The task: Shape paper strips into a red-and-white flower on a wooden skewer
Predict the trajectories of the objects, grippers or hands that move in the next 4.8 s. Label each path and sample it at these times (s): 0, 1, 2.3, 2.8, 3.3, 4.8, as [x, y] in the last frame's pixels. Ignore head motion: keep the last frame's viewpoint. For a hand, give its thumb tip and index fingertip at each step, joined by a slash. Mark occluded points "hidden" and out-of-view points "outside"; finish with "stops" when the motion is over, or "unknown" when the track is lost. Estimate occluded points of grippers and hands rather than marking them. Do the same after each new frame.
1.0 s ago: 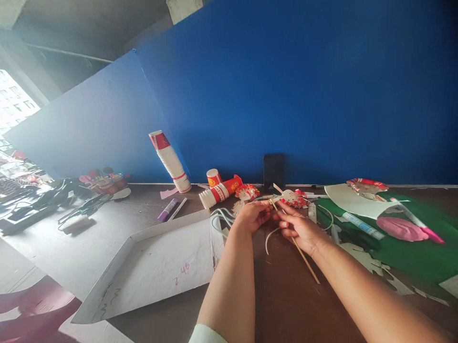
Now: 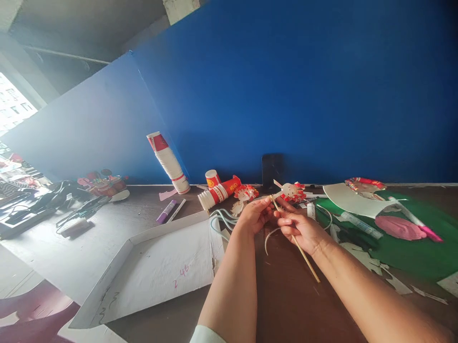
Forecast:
wooden skewer: [296, 242] [292, 246] [295, 249] [291, 247] [289, 247] [287, 251]
red-and-white paper cup flower with strip: [293, 192] [298, 199] [277, 201] [282, 201] [299, 207] [299, 205]
left hand: [271, 197]/[271, 202] [276, 199]/[273, 205] [277, 200]/[275, 205] [276, 201]/[274, 205] [274, 202]/[274, 208] [274, 207]/[274, 213]
right hand: [280, 212]/[276, 198] [273, 212]/[272, 200] [273, 214]/[271, 209] [275, 213]/[276, 207] [275, 215]/[276, 204] [268, 216]/[268, 207]

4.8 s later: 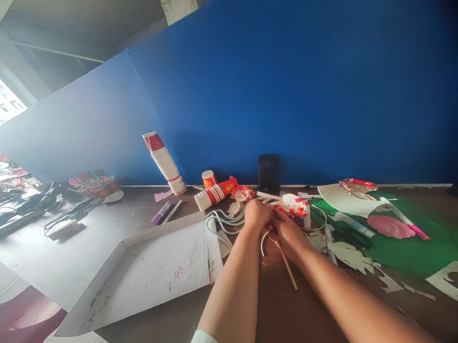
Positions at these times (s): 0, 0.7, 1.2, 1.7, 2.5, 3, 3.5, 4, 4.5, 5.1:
right hand: [264, 217]/[264, 207] [263, 215]/[262, 210] [267, 217]/[262, 206] [269, 218]/[263, 206] [267, 216]/[263, 209] [266, 217]/[263, 211] [269, 216]/[269, 207] [269, 215]/[268, 209] [270, 216]/[271, 211] [272, 212]/[271, 207]

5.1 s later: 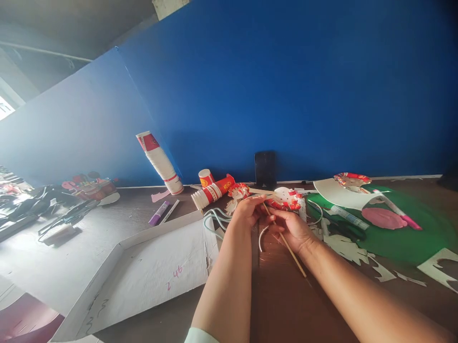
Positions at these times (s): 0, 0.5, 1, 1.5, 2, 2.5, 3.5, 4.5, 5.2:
red-and-white paper cup flower with strip: [288, 199] [279, 201] [284, 200] [287, 198] [288, 199] [283, 193] [282, 192] [264, 184] [272, 195]

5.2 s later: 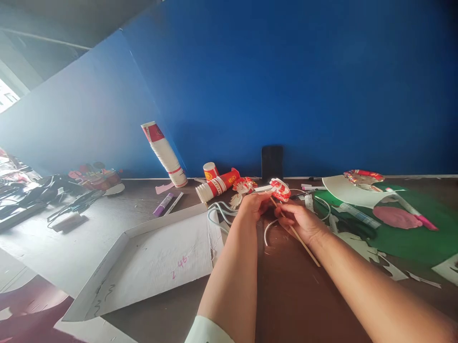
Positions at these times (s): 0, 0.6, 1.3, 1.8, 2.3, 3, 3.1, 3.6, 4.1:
red-and-white paper cup flower with strip: [280, 190] [274, 186] [268, 192] [273, 184] [275, 185] [276, 184] [277, 184] [278, 184] [275, 188]
left hand: [274, 191]/[269, 194] [275, 192]/[273, 195] [272, 196]/[270, 194] [275, 190]/[272, 195] [277, 188]/[270, 195] [267, 182]/[271, 194] [268, 182]/[271, 194] [276, 192]/[276, 195] [276, 194]/[276, 198]

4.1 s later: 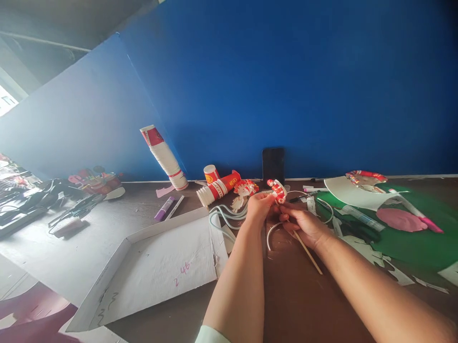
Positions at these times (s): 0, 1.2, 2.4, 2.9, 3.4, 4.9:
wooden skewer: [299, 238] [298, 240] [298, 240] [299, 239] [297, 239] [306, 230]
red-and-white paper cup flower with strip: [277, 191] [267, 195] [269, 196] [271, 196] [269, 195] [303, 186]
right hand: [280, 208]/[279, 202] [277, 208]/[276, 201] [276, 208]/[276, 204] [278, 207]/[277, 200] [277, 209]/[274, 201] [292, 205]/[291, 199]

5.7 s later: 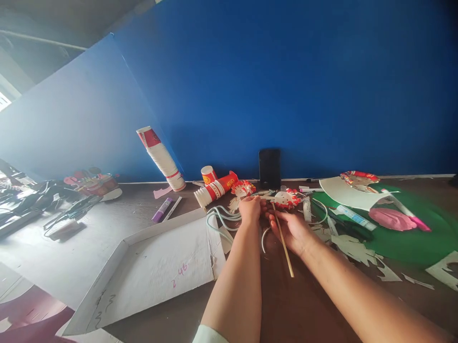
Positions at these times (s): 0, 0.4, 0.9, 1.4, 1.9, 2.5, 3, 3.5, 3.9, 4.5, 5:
wooden skewer: [283, 239] [270, 247] [290, 236] [291, 234] [292, 236] [289, 239] stops
left hand: [260, 196]/[263, 199] [261, 196]/[265, 199] [271, 195]/[269, 202] [269, 198]/[268, 200] stops
right hand: [273, 213]/[271, 208] [266, 218]/[265, 215] [274, 208]/[273, 203] [275, 207]/[271, 199] [274, 208]/[270, 199] [273, 210]/[269, 202] [272, 214]/[269, 203] [272, 214]/[269, 200] [273, 214]/[271, 200] stops

